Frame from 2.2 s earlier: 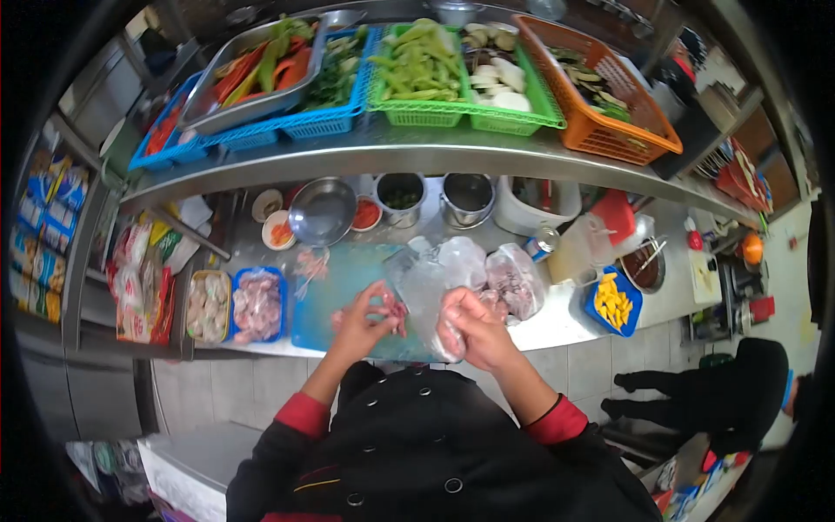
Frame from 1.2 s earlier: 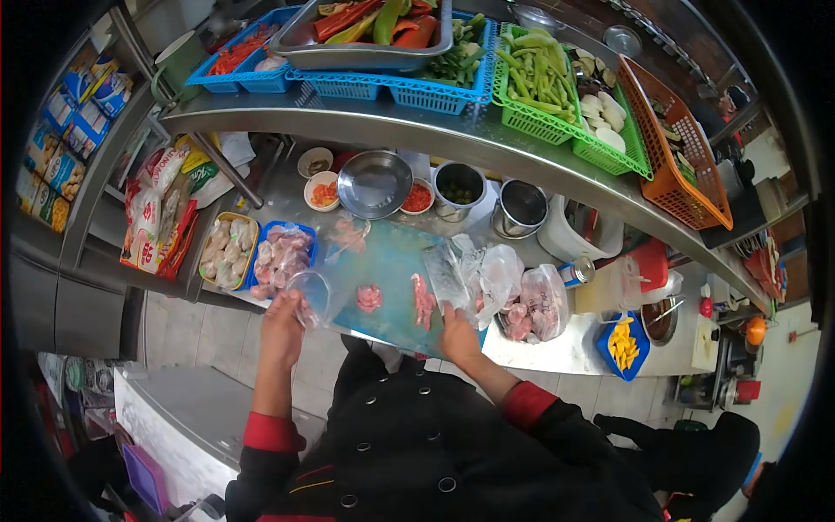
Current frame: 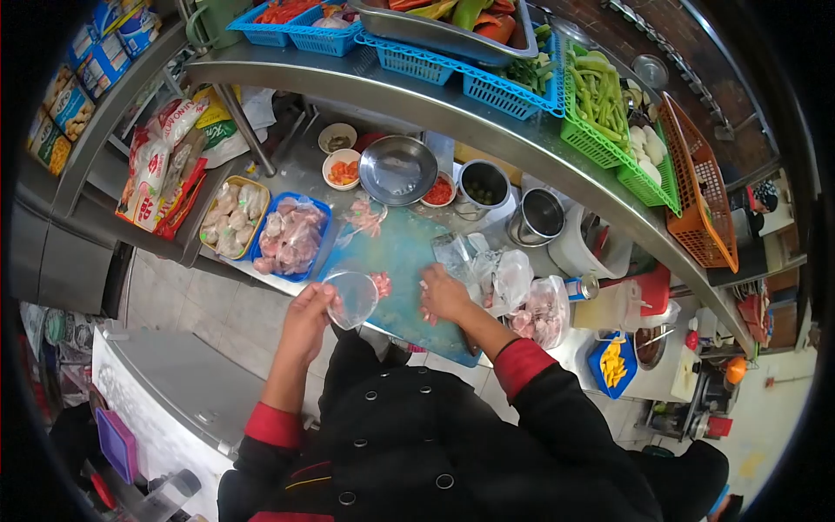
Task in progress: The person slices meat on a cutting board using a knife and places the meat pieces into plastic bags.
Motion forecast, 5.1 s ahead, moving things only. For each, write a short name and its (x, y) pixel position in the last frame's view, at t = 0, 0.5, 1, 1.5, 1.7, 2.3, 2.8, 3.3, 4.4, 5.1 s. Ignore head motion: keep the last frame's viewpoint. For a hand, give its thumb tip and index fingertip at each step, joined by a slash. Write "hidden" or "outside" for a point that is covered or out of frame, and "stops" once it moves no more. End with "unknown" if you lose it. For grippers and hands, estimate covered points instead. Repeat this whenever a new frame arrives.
small clear plastic bag: (350, 299) (360, 297) (364, 297) (370, 296) (376, 288) (447, 288) (434, 291) (436, 301) (435, 294) (441, 286)
bunch of raw meat strips: (427, 308) (425, 308) (426, 313) (436, 309) (439, 307) (451, 296) (442, 304) (432, 314) (431, 313) (448, 321)
left hand: (328, 284)/(329, 290) (338, 284)/(336, 287) (341, 284)/(341, 288) (345, 281)/(346, 285) (354, 275)/(353, 268) (450, 278)/(455, 278) (426, 268)/(425, 267) (440, 274)/(440, 275) (426, 264)/(428, 262) (434, 290)/(425, 251)
right hand: (424, 295)/(426, 279) (431, 319)/(420, 302) (433, 316)/(418, 305) (424, 316)/(420, 311) (437, 300)/(433, 290) (452, 281)/(447, 273) (449, 298)/(445, 288) (460, 295)/(448, 280) (445, 296)/(442, 241) (446, 271)/(448, 257)

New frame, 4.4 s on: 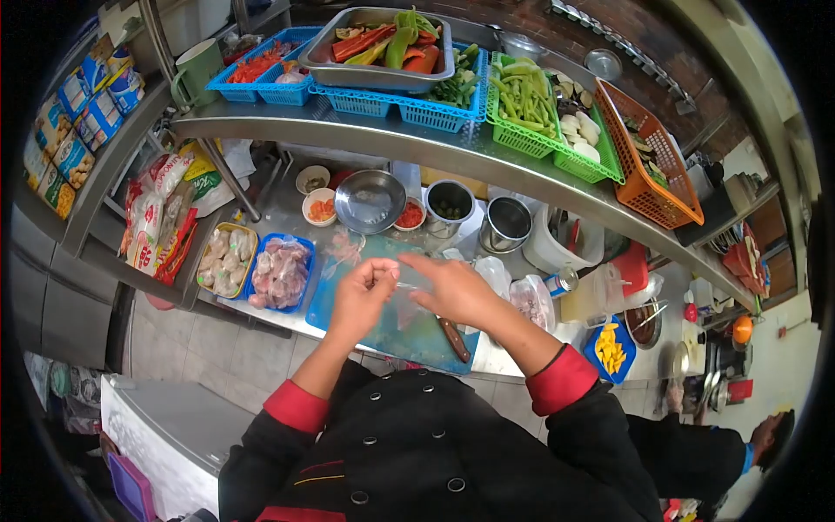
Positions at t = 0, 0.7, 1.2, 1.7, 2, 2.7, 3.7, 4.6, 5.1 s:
small clear plastic bag: (407, 298) (411, 289) (432, 281) (440, 295) (456, 283) (422, 317) (440, 324) (437, 277) (422, 280)
bunch of raw meat strips: (406, 315) (421, 319) (402, 343) (424, 347) (420, 321) hidden hidden hidden hidden
left hand: (395, 272)/(398, 271) (406, 294)/(395, 263) (415, 326)/(411, 326) (428, 343)/(435, 336) (421, 302)/(428, 318) (423, 320)/(413, 318) (420, 297)/(426, 292) (411, 296)/(415, 289) (421, 308)/(419, 302)
right hand: (416, 298)/(405, 250) (411, 274)/(412, 261) (444, 220)/(456, 224) (448, 234)/(456, 240) (494, 224)/(498, 231) (435, 317)/(433, 308) (457, 293)/(433, 290) (422, 299)/(426, 301) (429, 309)/(431, 309)

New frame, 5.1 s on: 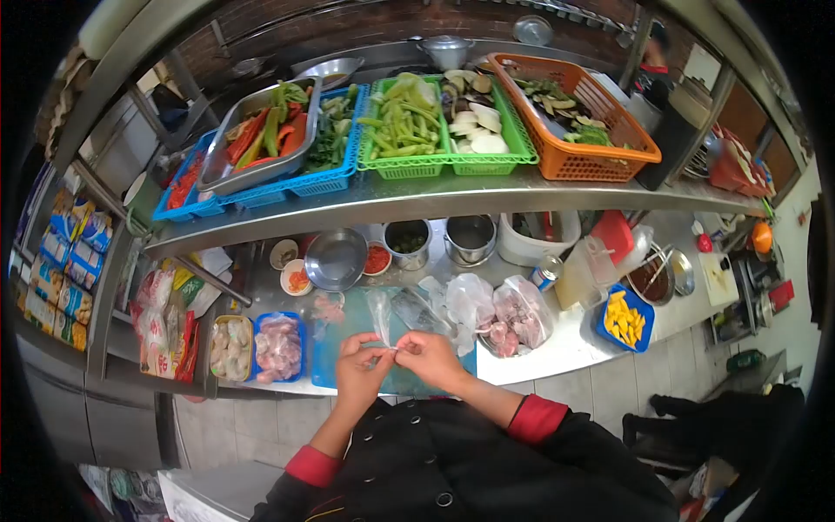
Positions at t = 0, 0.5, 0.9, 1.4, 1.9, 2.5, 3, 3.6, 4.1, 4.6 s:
small clear plastic bag: (382, 326) (399, 367) (391, 362) (419, 337) (461, 333) (407, 339) (362, 332) (358, 314) (365, 328) (355, 327)
left hand: (389, 351)/(387, 346) (392, 356)/(390, 352) (386, 357)/(383, 354) (414, 369)/(421, 366) (447, 350)/(451, 345) (401, 305)/(407, 300) (357, 329)/(363, 326) (355, 321)/(362, 319) (357, 327)/(366, 336) (350, 316)/(355, 321)
right hand: (395, 351)/(399, 349) (401, 370)/(402, 367) (387, 361)/(388, 362) (420, 323)/(414, 324) (472, 300)/(466, 309) (387, 356)/(395, 335) (383, 311)/(386, 302) (344, 330)/(355, 323) (373, 334)/(372, 339) (348, 335)/(351, 338)

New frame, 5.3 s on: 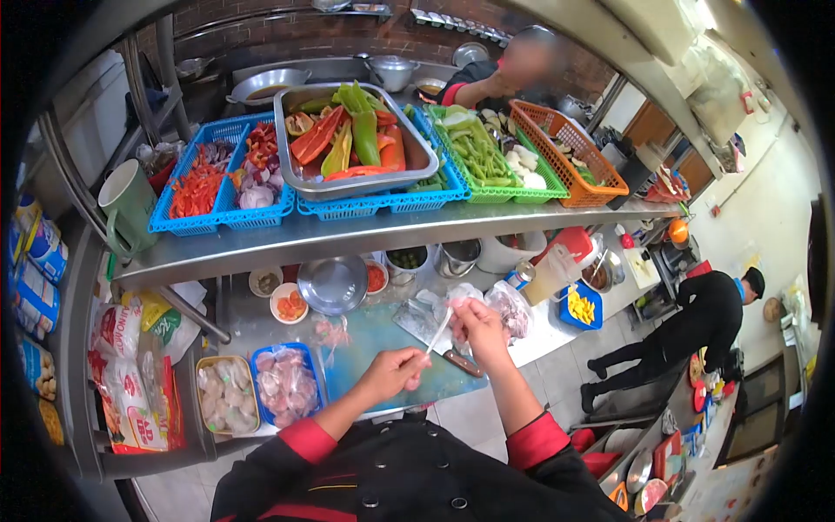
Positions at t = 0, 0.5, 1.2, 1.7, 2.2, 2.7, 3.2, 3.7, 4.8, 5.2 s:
small clear plastic bag: (434, 339) (404, 351) (405, 340) (419, 334) (409, 333) (420, 365) (371, 338) (366, 342) (426, 346) (477, 355)
bunch of raw meat strips: (412, 381) (385, 396) (375, 374) (382, 379) (384, 380) (424, 379) (355, 349) (355, 363) hidden hidden
small clump of sliced raw meat: (385, 380) (385, 380) (385, 380) (385, 380) (385, 380) (385, 380) (376, 377) (399, 374) (423, 355) hidden
left hand: (422, 356)/(428, 365) (393, 373)/(395, 381) (395, 341)/(397, 349) (417, 341)/(406, 329) (385, 321)/(397, 327) (405, 344)/(408, 352) (348, 311)/(350, 317) (346, 317)/(349, 321) (421, 340)/(419, 329) (458, 349)/(463, 354)
right hand: (458, 298)/(451, 305) (529, 62)/(538, 78) (448, 321)/(445, 315) (422, 329)/(425, 341) (421, 339)/(421, 354) (419, 344)/(417, 351) (378, 385)/(372, 370) (395, 370)/(392, 364) (433, 349)/(439, 343) (512, 331)/(505, 313)

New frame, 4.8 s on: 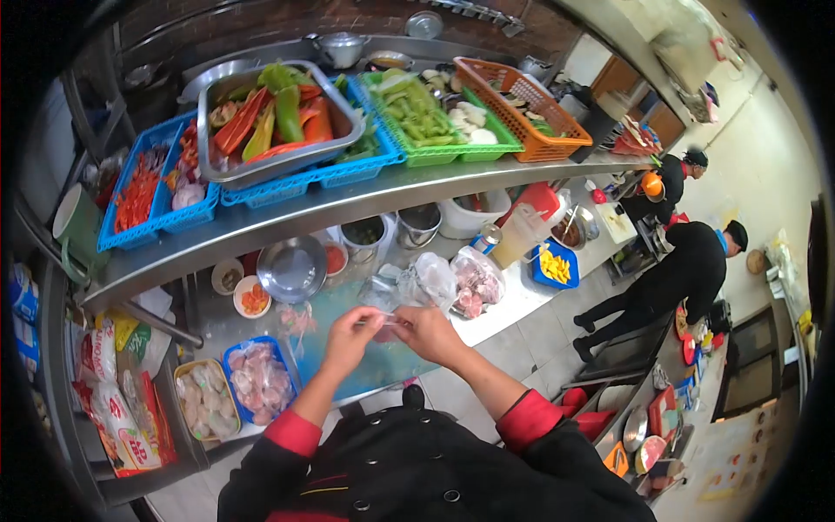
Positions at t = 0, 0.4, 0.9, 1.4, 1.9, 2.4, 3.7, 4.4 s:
small clear plastic bag: (386, 325) (434, 329) (488, 314) (499, 337) (514, 323) (507, 304) (489, 325) (470, 338)
left hand: (380, 318)/(378, 307) (421, 324)/(428, 328) (483, 324)/(479, 338) (503, 324)/(495, 336) (514, 302)/(504, 326) (514, 305)/(518, 296) (484, 322)/(484, 320) (469, 328)/(473, 330)
right hand: (394, 327)/(400, 319) (469, 302)/(460, 282) (524, 292)/(513, 290) (524, 326)/(515, 325) (549, 319)/(544, 305) (532, 306)/(525, 309) (511, 328)/(510, 319) (481, 330)/(478, 329)

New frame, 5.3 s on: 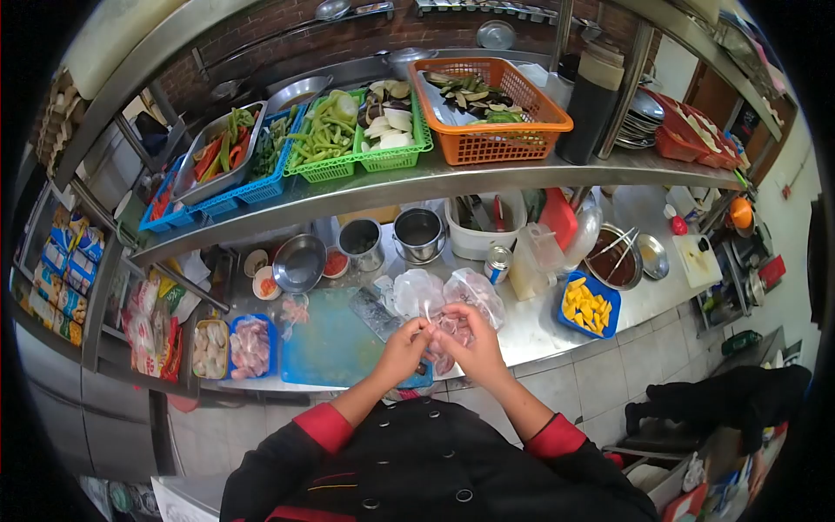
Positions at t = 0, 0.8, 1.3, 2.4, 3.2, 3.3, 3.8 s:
cleaver with wooden handle: (377, 317) (377, 317) (377, 317) (377, 317) (364, 316) (364, 318) (319, 339)
left hand: (434, 330)/(438, 332) (411, 306)/(407, 303) (411, 297)/(408, 292) (333, 338)/(331, 330) (331, 330)/(330, 332) (331, 327)/(330, 330) (328, 341)/(323, 334)
right hand: (445, 326)/(448, 312) (442, 343)/(438, 331) (454, 330)/(457, 327) (422, 388)/(421, 383) (390, 353)/(386, 335) (390, 353)/(386, 335) (346, 364)/(351, 353)

